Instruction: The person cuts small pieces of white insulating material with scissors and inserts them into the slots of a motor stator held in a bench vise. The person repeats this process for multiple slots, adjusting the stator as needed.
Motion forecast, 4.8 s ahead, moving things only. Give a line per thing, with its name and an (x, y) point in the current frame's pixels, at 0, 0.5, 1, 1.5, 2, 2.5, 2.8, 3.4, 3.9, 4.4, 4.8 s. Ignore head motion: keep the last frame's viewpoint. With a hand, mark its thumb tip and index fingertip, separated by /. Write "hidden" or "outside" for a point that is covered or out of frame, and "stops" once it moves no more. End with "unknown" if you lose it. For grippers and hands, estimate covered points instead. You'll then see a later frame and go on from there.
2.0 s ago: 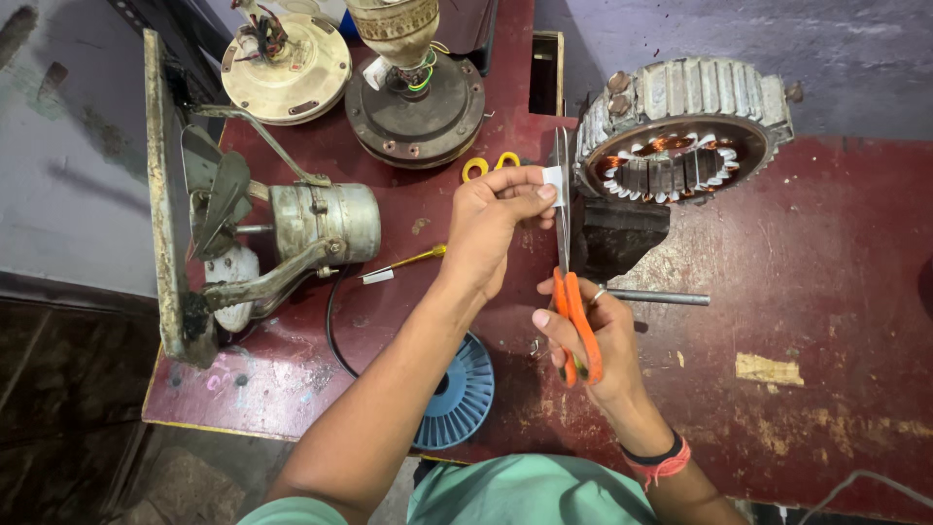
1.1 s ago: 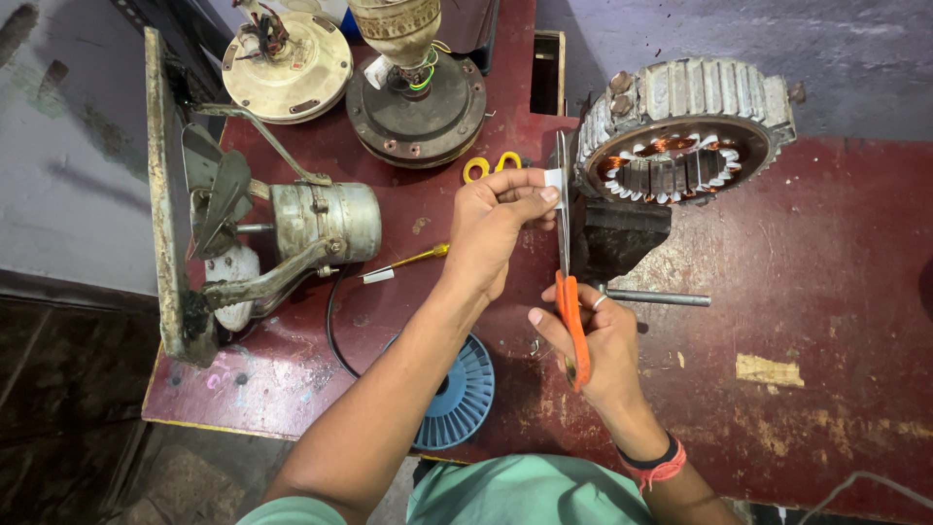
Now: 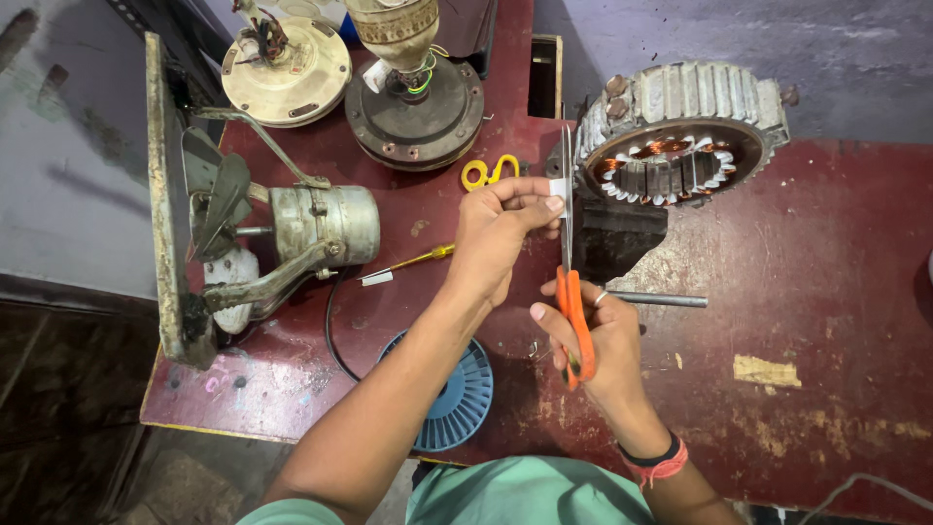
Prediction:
orange-handled scissors: (569, 273) (568, 272) (569, 270) (592, 280) (797, 322) (763, 315) stops
small white insulation paper strip: (558, 191) (557, 191) (561, 197) (548, 191) (542, 184) (553, 196) (578, 212) (600, 222) (605, 232) (614, 218) (624, 217)
left hand: (555, 204)/(558, 192) (554, 203)/(557, 191) (559, 208)/(561, 198) (541, 191)/(544, 187) (541, 182)/(537, 173) (553, 197)/(554, 174) (565, 203)/(566, 191) (595, 229)/(600, 202) (600, 239)/(601, 223) (595, 229)/(604, 222) (605, 230)/(616, 221)
right hand: (539, 310)/(545, 296) (534, 310)/(544, 298) (539, 302)/(545, 289) (552, 321)/(567, 293) (739, 341)/(794, 336) (739, 352)/(774, 338) (768, 305)/(779, 299) (609, 238)/(619, 219) (619, 241)/(623, 227) (619, 225)/(622, 216) (629, 221)/(632, 213)

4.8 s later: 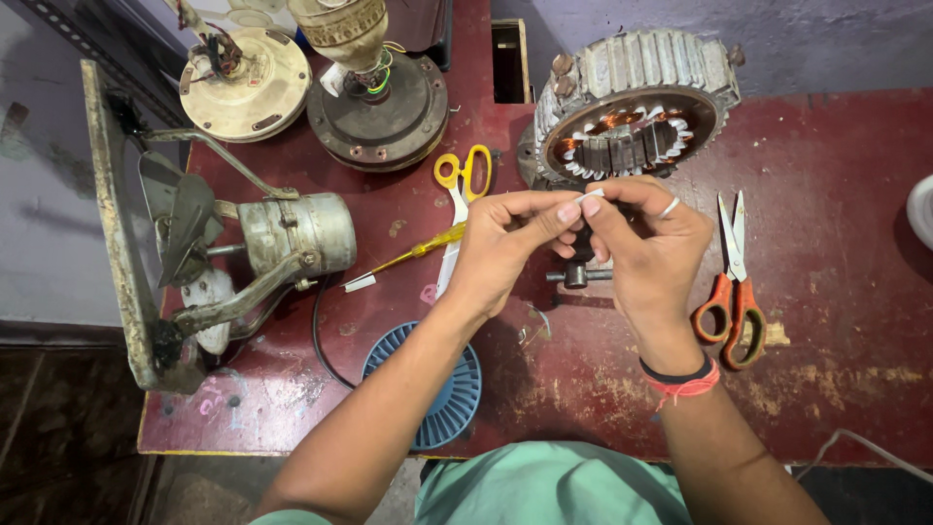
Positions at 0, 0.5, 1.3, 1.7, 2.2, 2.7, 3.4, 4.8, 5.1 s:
left hand: (569, 212)/(581, 202) (571, 210)/(577, 210) (565, 212)/(571, 218) (572, 220)/(582, 223) (565, 213)/(573, 222) (567, 213)/(585, 227) (574, 224)/(582, 232) (570, 222)/(576, 228) (563, 228)/(565, 226)
right hand: (593, 200)/(595, 192) (583, 201)/(586, 195) (577, 202)/(581, 198) (598, 198)/(590, 210) (582, 209)/(575, 203) (596, 200)/(589, 199) (595, 206)/(582, 209) stops

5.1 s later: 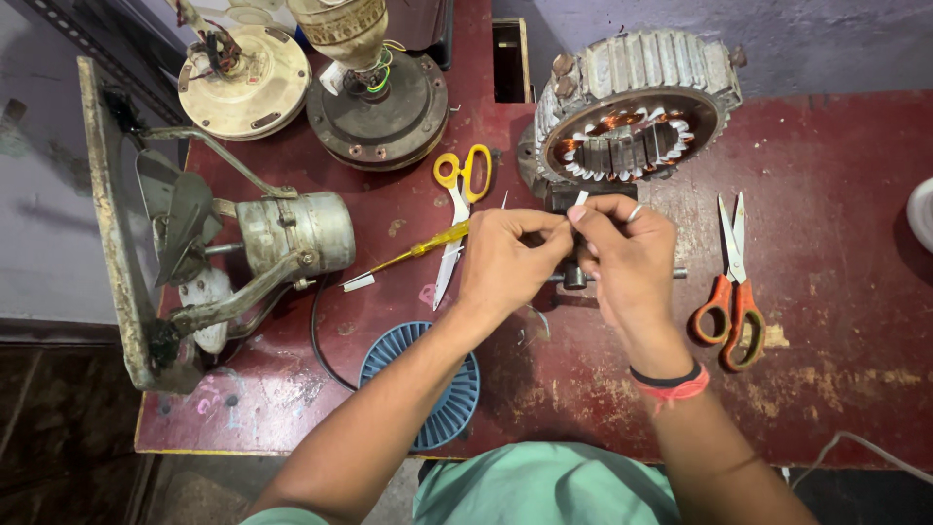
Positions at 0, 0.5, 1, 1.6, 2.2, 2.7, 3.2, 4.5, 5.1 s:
small white insulation paper strip: (580, 201) (585, 200) (592, 212) (601, 228) (639, 202) (650, 180) (652, 177) hidden hidden
left hand: (564, 229)/(566, 227) (573, 232)/(571, 225) (575, 235)/(573, 237) (582, 245)/(581, 238) (572, 236)/(581, 217) stops
right hand: (578, 211)/(577, 213) (589, 205)/(580, 219) (583, 202)/(580, 221) (618, 237)/(621, 221) (647, 219)/(657, 214) (652, 195)/(664, 193) (652, 194)/(660, 194) (653, 175)/(694, 168) (648, 172)/(716, 82)

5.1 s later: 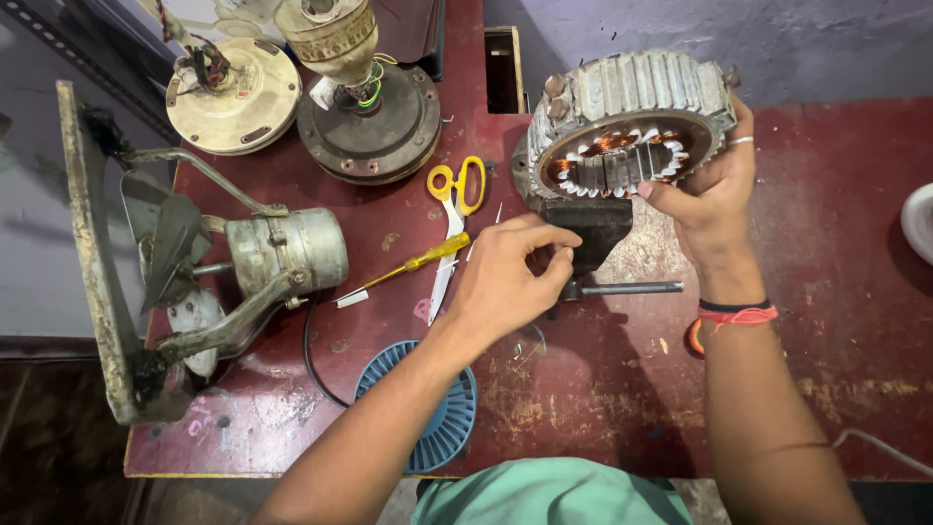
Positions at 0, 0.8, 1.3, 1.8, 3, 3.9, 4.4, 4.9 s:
thin piece of copper wire: hidden hidden hidden (608, 311) hidden (607, 177) (613, 159) (612, 171)
left hand: (565, 253)/(574, 240) (567, 254)/(576, 241) (588, 281)/(607, 224) (594, 281)/(621, 215) (590, 309)/(625, 240) (484, 48)/(548, 105) (560, 74)/(597, 88) (555, 78)/(588, 100)
right hand: (641, 187)/(709, 98) (639, 194)/(652, 121) (641, 287)/(662, 238) (633, 304)/(639, 291) (638, 249)/(636, 241) (621, 173)/(633, 166) (620, 161)/(632, 156) (617, 212)/(619, 204)

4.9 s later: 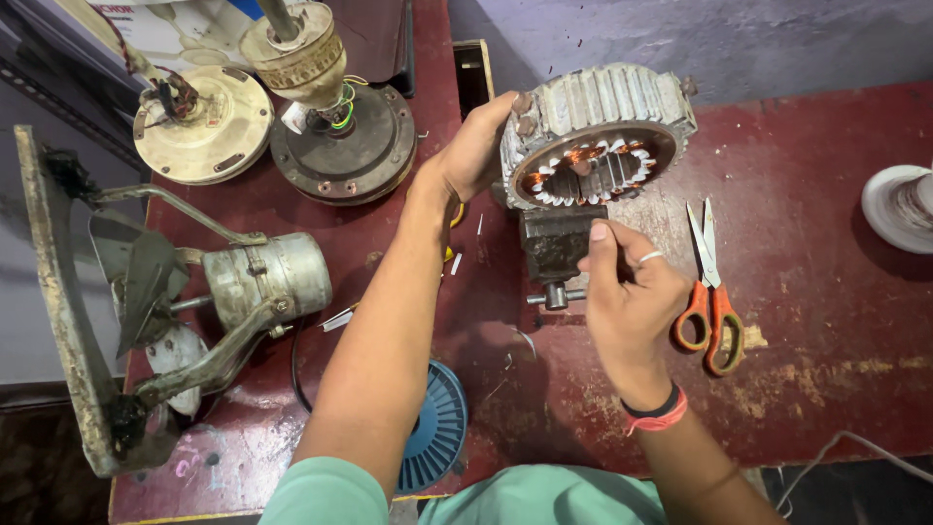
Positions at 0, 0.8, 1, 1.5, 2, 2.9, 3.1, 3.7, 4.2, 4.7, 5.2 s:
thin piece of copper wire: (587, 185) (587, 203) (585, 202) hidden hidden (572, 185) (574, 185) (579, 186) (609, 216) (597, 203) (587, 193)
left hand: (526, 97)/(560, 116) (527, 79)/(544, 106) (530, 81)/(565, 106) (531, 82)/(569, 105) (528, 88)/(566, 102) (532, 78)/(568, 103) (534, 80)/(569, 112) (509, 41)/(511, 78) (620, 242)/(571, 271) (626, 256)/(606, 255) (587, 211)/(595, 254)
right hand: (594, 226)/(596, 217) (592, 219)/(599, 210) (588, 218)/(596, 208) (559, 215)/(571, 194) (565, 210)/(569, 197) (579, 208)/(587, 204) (564, 206)/(572, 194) (569, 221)/(586, 204) (660, 231)/(654, 207) (768, 107)/(720, 103) (634, 89)/(614, 86)

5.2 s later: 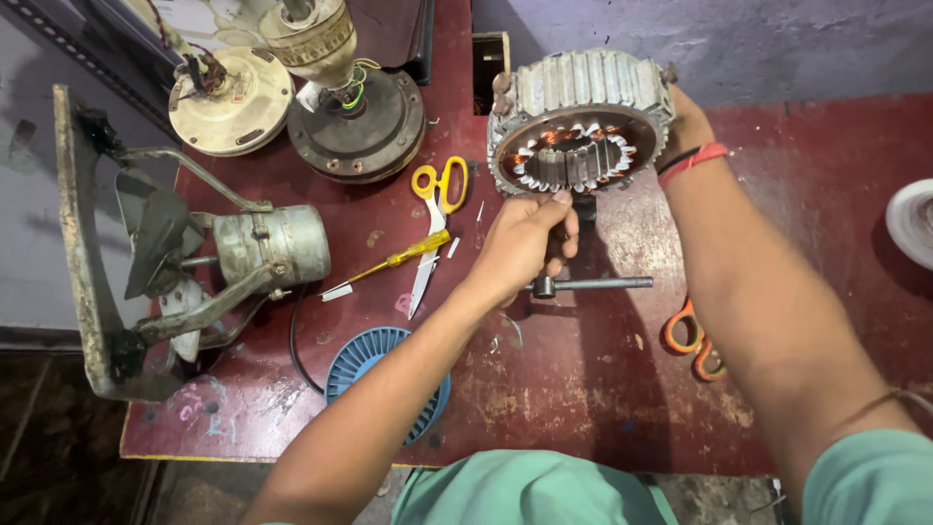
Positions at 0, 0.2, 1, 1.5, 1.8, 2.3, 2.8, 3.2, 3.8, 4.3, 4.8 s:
left hand: (565, 190)/(570, 233) (566, 185)/(572, 218) (576, 211)/(558, 196) (587, 222)/(572, 184) (595, 232)/(581, 189) (589, 229)/(576, 192) (593, 236)/(576, 185) (579, 237)/(567, 170) (489, 202)/(486, 171) (488, 19)/(532, 66) (514, 31)/(569, 93)
right hand: (644, 78)/(625, 75) (645, 82)/(632, 76) (657, 84)/(636, 80) (659, 86)/(637, 80) (657, 81)/(634, 73) (663, 73)/(641, 65) (670, 64)/(648, 60) (682, 72)/(659, 68) (604, 221)/(611, 217) (584, 206)/(593, 193) (563, 191)/(568, 181)

